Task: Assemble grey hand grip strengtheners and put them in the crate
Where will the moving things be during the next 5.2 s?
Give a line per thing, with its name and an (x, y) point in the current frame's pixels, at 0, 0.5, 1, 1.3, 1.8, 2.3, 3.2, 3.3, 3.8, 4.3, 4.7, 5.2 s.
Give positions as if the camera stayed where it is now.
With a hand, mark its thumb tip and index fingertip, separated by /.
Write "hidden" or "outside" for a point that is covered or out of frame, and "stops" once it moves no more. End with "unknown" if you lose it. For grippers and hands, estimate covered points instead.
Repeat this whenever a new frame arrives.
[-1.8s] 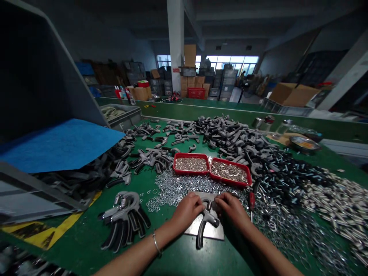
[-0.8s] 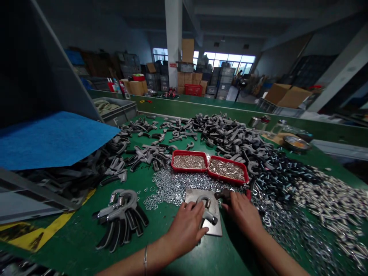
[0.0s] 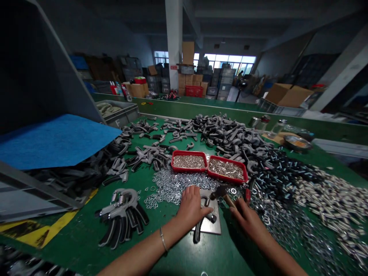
wooden-handled hammer: (229, 202) (233, 217) stops
red-handled tool: (247, 195) (246, 190) (242, 192) (218, 193) (247, 197) stops
left hand: (211, 208)/(203, 193) (207, 216)/(213, 198) (200, 222)/(198, 200) (197, 220)/(197, 203) (191, 157)/(192, 158) unknown
right hand: (231, 207)/(233, 211) (244, 193)/(249, 198) (236, 190)/(236, 192) (211, 191)/(212, 194) (256, 192)/(246, 181) (194, 162)/(196, 159) (215, 196)/(215, 199) (214, 203)/(214, 209) (202, 206)/(202, 208) (206, 211)/(199, 209) (242, 235)/(236, 225) (238, 230)/(233, 220)

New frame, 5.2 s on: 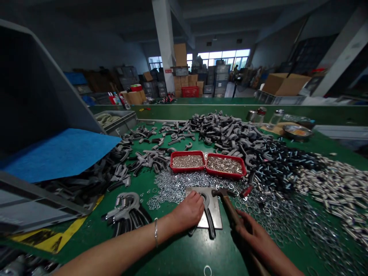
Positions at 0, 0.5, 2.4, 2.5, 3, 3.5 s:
wooden-handled hammer: (232, 212) (221, 214) (236, 209) stops
left hand: (202, 208)/(200, 209) (185, 161)/(183, 159) (196, 176)/(199, 177) (198, 186)/(200, 188) (199, 189)/(200, 193) (201, 193)/(202, 196)
right hand: (236, 224)/(233, 215) (239, 235)/(235, 231) (233, 224)/(232, 224) (232, 224)/(231, 225) stops

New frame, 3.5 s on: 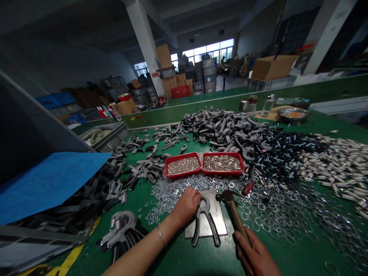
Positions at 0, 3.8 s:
bunch of grey hand grip strengtheners: (121, 233) outside
left hand: (200, 198)/(201, 200) outside/(149, 261)
right hand: (235, 230)/(235, 232) (121, 221)/(116, 244)

